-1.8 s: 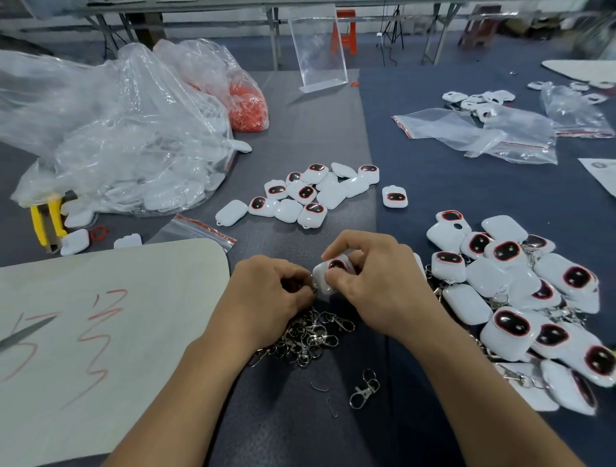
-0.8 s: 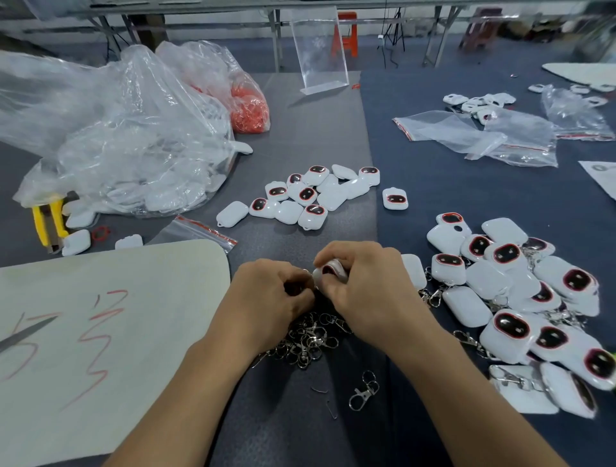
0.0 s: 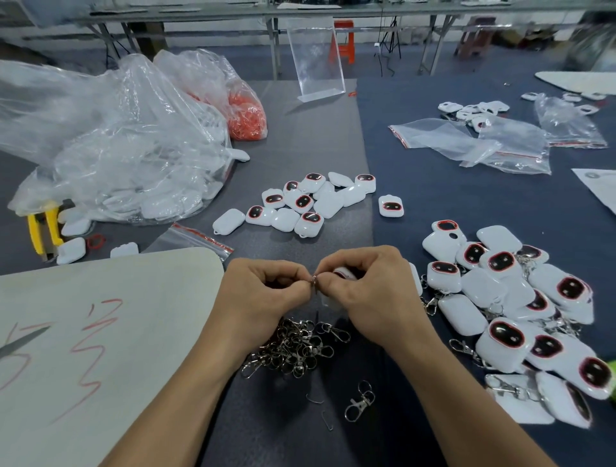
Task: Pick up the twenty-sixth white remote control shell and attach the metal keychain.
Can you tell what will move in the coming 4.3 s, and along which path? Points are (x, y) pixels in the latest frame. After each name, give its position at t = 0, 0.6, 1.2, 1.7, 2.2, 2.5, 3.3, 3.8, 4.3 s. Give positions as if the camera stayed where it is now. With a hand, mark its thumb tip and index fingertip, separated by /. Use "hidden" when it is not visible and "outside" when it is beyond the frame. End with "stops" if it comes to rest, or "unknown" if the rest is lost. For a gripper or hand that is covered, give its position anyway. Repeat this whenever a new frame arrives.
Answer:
white remote shell with red-rimmed black panel: (341, 276) (343, 276) (326, 264) (321, 277) (319, 283) (321, 287) (337, 275) (332, 268) (318, 266)
metal keychain clasp: (314, 283) (311, 283) hidden hidden hidden hidden (318, 286) (319, 288) (298, 274)
left hand: (306, 286)/(314, 280) (299, 292)/(307, 293) (295, 292)/(283, 296) (307, 295)/(307, 290) (305, 298)/(315, 281) (309, 295)/(297, 300) (319, 278)/(316, 278) (313, 273)/(320, 272) (298, 275)/(299, 283)
right hand: (318, 278)/(313, 279) (315, 279)/(312, 281) (335, 269)/(319, 250) (325, 267)/(315, 265) (325, 271)/(309, 271) (325, 278)/(313, 271) (341, 271)/(327, 266) (336, 267)/(322, 261) (326, 261)/(316, 253)

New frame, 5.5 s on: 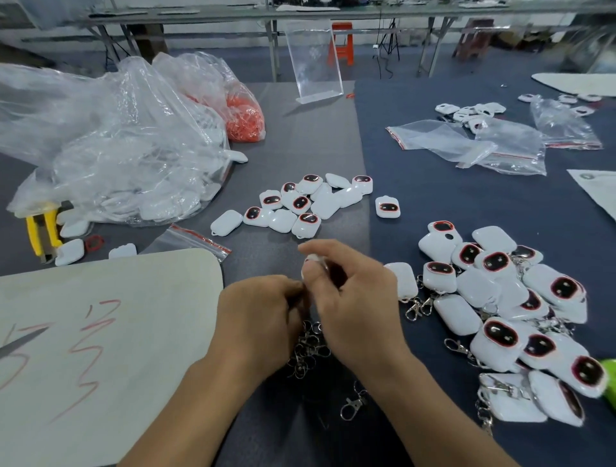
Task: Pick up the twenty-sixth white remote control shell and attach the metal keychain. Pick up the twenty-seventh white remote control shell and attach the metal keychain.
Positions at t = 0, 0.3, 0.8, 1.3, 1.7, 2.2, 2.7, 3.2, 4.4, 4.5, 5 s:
white remote shell with red-rimmed black panel: (316, 266) (334, 268) (329, 267) (397, 272) (450, 267) stops
metal keychain clasp: (311, 275) (315, 275) (310, 279) (386, 286) (403, 290) (426, 294) (451, 299) stops
white remote shell with red-rimmed black panel: (388, 207) (388, 207) (388, 207) (388, 207) (388, 207) (356, 225) (348, 253) (328, 269) (347, 260) stops
metal keychain clasp: hidden hidden hidden hidden (314, 336) (293, 308) (296, 289) (300, 275) (311, 274) (311, 271) (315, 276)
left hand: (305, 297)/(304, 300) (324, 277)/(333, 285) (314, 283)/(316, 269) (303, 282)/(305, 258) (317, 333)/(324, 322) (305, 293)/(306, 284) (291, 276)/(297, 260) (297, 281)/(299, 258) (310, 280)/(315, 277) (308, 278)/(313, 274) (312, 279)/(318, 264)
right hand: (312, 261)/(299, 252) (339, 260)/(322, 254) (340, 254)/(329, 246) (401, 235)/(394, 244) (377, 250)/(364, 231) (371, 234)/(364, 228) (348, 266)/(331, 227) (297, 291)/(307, 281) (314, 275)/(322, 261) (312, 275)/(319, 264) (320, 274)/(322, 264)

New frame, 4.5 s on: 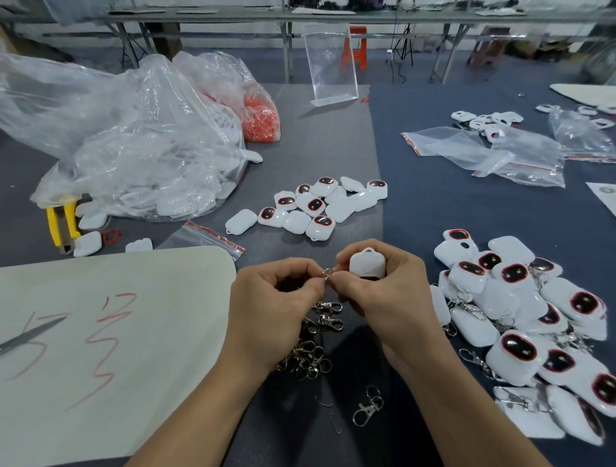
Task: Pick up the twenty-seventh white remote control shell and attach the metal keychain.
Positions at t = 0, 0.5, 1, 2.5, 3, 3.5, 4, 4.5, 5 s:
white remote shell with red-rimmed black panel: (368, 265) (371, 266) (368, 272) (367, 274) (365, 280) (360, 276) (339, 283) (336, 288) (342, 282)
metal keychain clasp: (327, 274) (331, 279) (329, 273) (328, 286) (329, 294) (317, 298) (320, 302) (315, 296) (323, 286)
left hand: (323, 281)/(329, 277) (328, 282)/(335, 267) (326, 278)/(332, 266) (324, 290)/(332, 281) (323, 302)/(331, 298) (315, 298)/(306, 300) (318, 307)/(329, 289) (318, 302)/(326, 285) (323, 289)/(326, 273)
right hand: (328, 278)/(336, 267) (335, 278)/(338, 267) (336, 274)/(331, 278) (329, 284)/(329, 285) (332, 291)/(327, 294) (349, 281)/(350, 274) (332, 283)/(338, 272) (328, 289)/(334, 280) (341, 281)/(339, 272)

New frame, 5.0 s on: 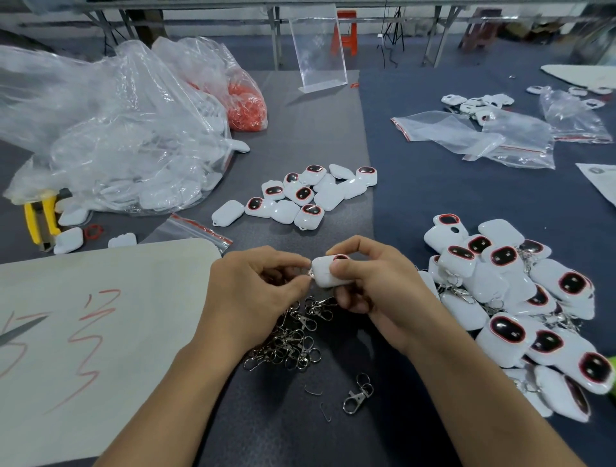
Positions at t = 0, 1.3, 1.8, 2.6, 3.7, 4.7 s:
white remote shell with red-rimmed black panel: (330, 271) (332, 263) (334, 258) (340, 261) (320, 268) (339, 269)
metal keychain clasp: (311, 275) (308, 271) (312, 260) (319, 264) hidden (320, 279)
left hand: (312, 279)/(314, 262) (309, 273)/(311, 272) (314, 269)/(317, 257) (321, 271)/(326, 263) (310, 285)/(301, 300) (309, 279)/(318, 279)
right hand: (330, 270)/(328, 261) (329, 262)/(328, 251) (333, 257)/(328, 247) (339, 258)/(331, 249) (314, 268)/(307, 259) (337, 253)/(333, 246)

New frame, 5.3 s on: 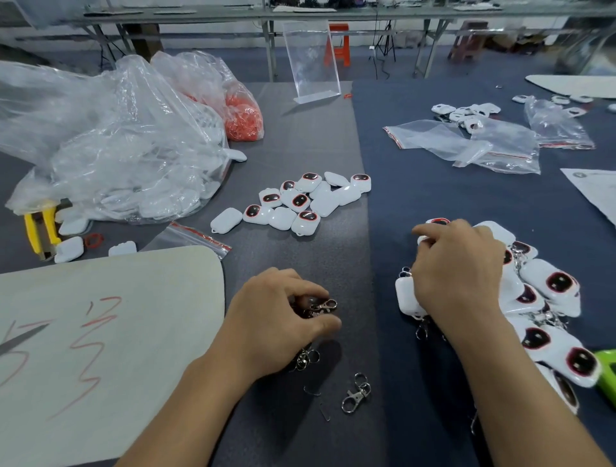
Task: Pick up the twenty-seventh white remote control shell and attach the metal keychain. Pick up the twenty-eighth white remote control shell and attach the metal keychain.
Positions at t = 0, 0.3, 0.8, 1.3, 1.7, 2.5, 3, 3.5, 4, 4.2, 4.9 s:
white remote shell with red-rimmed black panel: (424, 243) (417, 260) stops
white remote shell with red-rimmed black panel: (306, 222) (306, 222) (299, 238) (331, 274) (333, 263) (335, 271) (346, 266) (343, 270) (342, 270) (343, 270) (343, 263)
metal keychain clasp: (322, 307) (301, 305) (249, 257) (280, 284) (301, 280) (304, 281) (310, 279) (309, 284) (309, 287) (308, 287) (299, 304)
left hand: (342, 318)/(334, 293) (334, 307)/(329, 304) (268, 246)/(272, 258) (304, 287)/(308, 278) (295, 290)/(322, 268) (304, 275)/(311, 276) (307, 277)/(311, 265) (303, 290)/(312, 286) (300, 291)/(310, 289) (300, 290)/(307, 289) (293, 302)/(286, 303)
right hand: (428, 249)/(414, 231) (362, 264)/(343, 225) (316, 257)/(299, 230) (335, 285)/(312, 252) (311, 276)/(318, 265) (307, 276)/(303, 276) (309, 271)/(308, 270) (311, 282)/(306, 281) (313, 277)/(306, 277) (312, 280)/(308, 279) (337, 270)/(333, 258)

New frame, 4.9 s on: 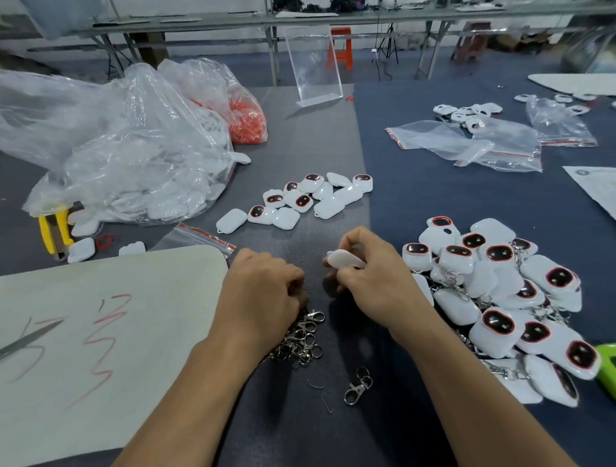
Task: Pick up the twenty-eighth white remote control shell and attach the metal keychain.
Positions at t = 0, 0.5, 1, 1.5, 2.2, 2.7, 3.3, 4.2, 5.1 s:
white remote shell with red-rimmed black panel: (345, 259) (323, 268) (323, 276) (325, 272) (325, 274) (326, 266) (330, 259) (332, 262) (340, 261)
metal keychain clasp: (302, 300) (310, 289) (306, 286) (304, 276) (307, 283) (307, 270) (309, 263) (314, 274) (315, 276)
left hand: (296, 298)/(290, 300) (304, 292)/(312, 284) (306, 289)/(310, 283) (304, 278)/(308, 271) (307, 283)/(307, 279) (319, 276)/(320, 270) (314, 268)/(322, 261) (316, 280)/(319, 289) (311, 282)/(304, 290)
right hand: (339, 267)/(335, 256) (319, 268)/(323, 259) (324, 275)/(321, 266) (327, 271)/(324, 263) (326, 267)/(323, 261) (326, 265)/(316, 258) (330, 258)/(320, 249) (335, 252)/(326, 242) (346, 246)/(335, 239)

